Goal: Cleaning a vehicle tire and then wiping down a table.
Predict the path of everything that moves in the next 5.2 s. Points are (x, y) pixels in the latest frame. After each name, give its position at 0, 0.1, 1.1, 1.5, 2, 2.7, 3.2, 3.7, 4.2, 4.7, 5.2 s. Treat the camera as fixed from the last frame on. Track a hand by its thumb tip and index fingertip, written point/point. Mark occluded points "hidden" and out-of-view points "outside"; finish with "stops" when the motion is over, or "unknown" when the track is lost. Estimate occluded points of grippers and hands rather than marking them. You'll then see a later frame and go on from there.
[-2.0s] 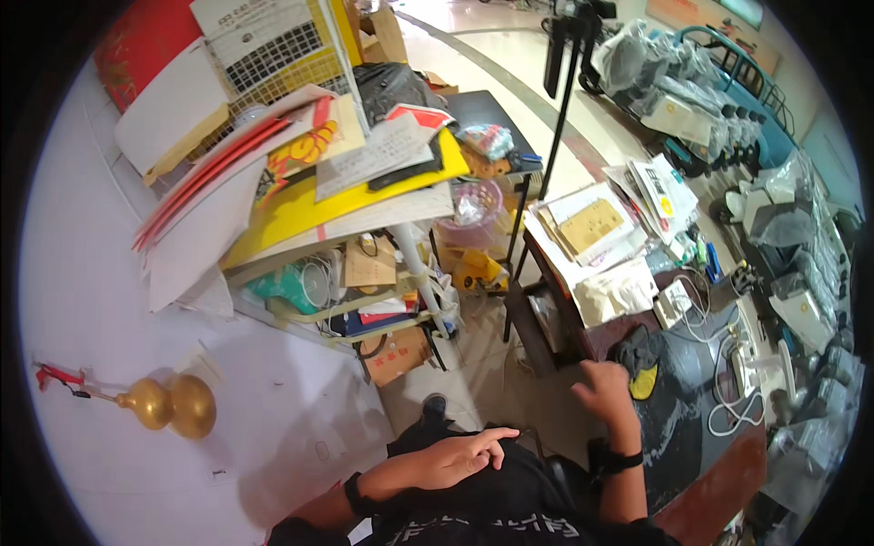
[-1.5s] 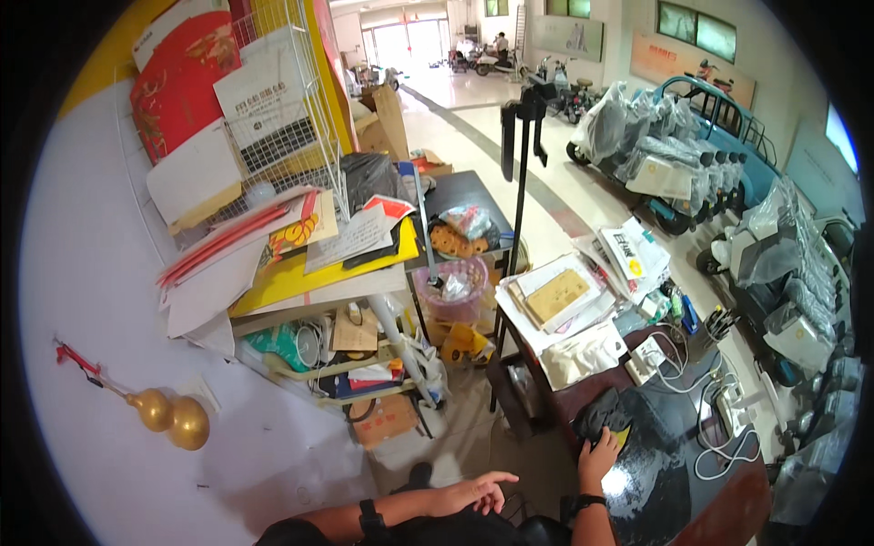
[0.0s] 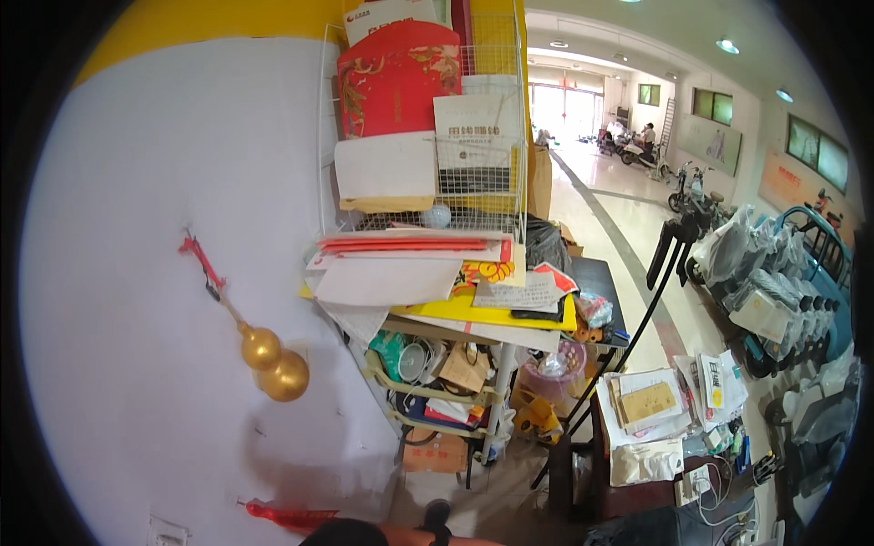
gray and yellow cloth: hidden hidden (477, 448) (460, 448) (442, 439) hidden hidden (438, 476) (470, 481) (511, 505) (540, 482)
left hand: outside outside (480, 476)/(499, 455) (467, 467)/(484, 448) (452, 447)/(458, 434) (470, 448)/(466, 443) (473, 456)/(466, 448) (438, 483)/(436, 461) (433, 485)/(435, 478) (434, 475)/(439, 471) (455, 450)/(456, 442)
right hand: outside outside (519, 473)/(527, 464) (497, 487)/(504, 484) (473, 482)/(480, 477) (473, 489)/(475, 466) (491, 470)/(490, 466) (489, 476)/(493, 477) (490, 492)/(496, 490) (500, 527)/(505, 523) (517, 522)/(518, 520)

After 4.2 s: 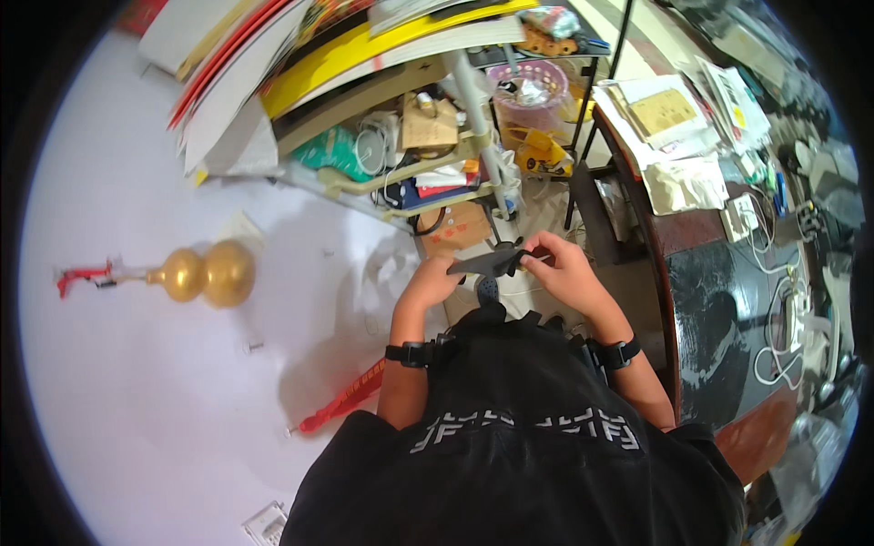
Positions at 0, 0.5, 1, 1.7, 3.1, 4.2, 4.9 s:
gray and yellow cloth: (489, 262) (504, 272) (519, 237) (450, 110) (581, 272) (650, 360) (651, 336)
black padded chair: hidden (675, 381) (675, 381) (675, 381) (675, 381) (598, 496) (587, 494)
left hand: (462, 272)/(460, 262) (456, 260)/(460, 252) (461, 221)/(460, 211) (442, 98)/(446, 86) (578, 273)/(589, 252) (658, 364)/(697, 352) (667, 337)/(703, 335)
right hand: (525, 258)/(531, 252) (555, 302)/(559, 295) (573, 293)/(573, 289) (462, 121)/(478, 64) (601, 260)/(594, 258) (527, 517)/(509, 531) (504, 523)/(488, 531)

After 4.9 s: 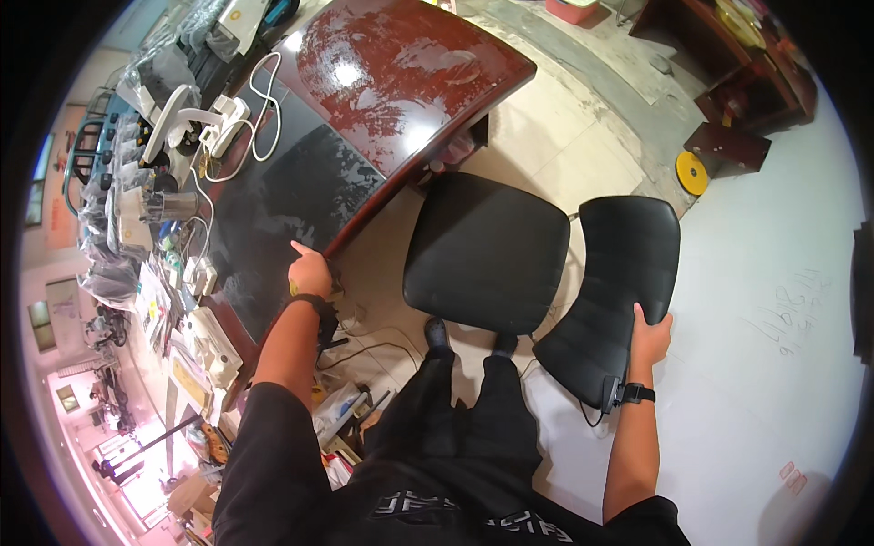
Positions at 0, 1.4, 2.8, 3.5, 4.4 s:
gray and yellow cloth: (332, 293) (436, 410) (387, 418) (388, 406) (397, 412)
black padded chair: (519, 266) (421, 371) (417, 363) (442, 327) (413, 326)
left hand: (324, 274)/(293, 242) (457, 443)/(468, 394) (402, 423)/(405, 390) (408, 451)/(414, 405) (429, 442)/(425, 411)
right hand: (639, 309)/(660, 320) (525, 395)/(532, 388) (497, 363)/(515, 341) (476, 394)/(481, 370) (557, 365)/(560, 367)

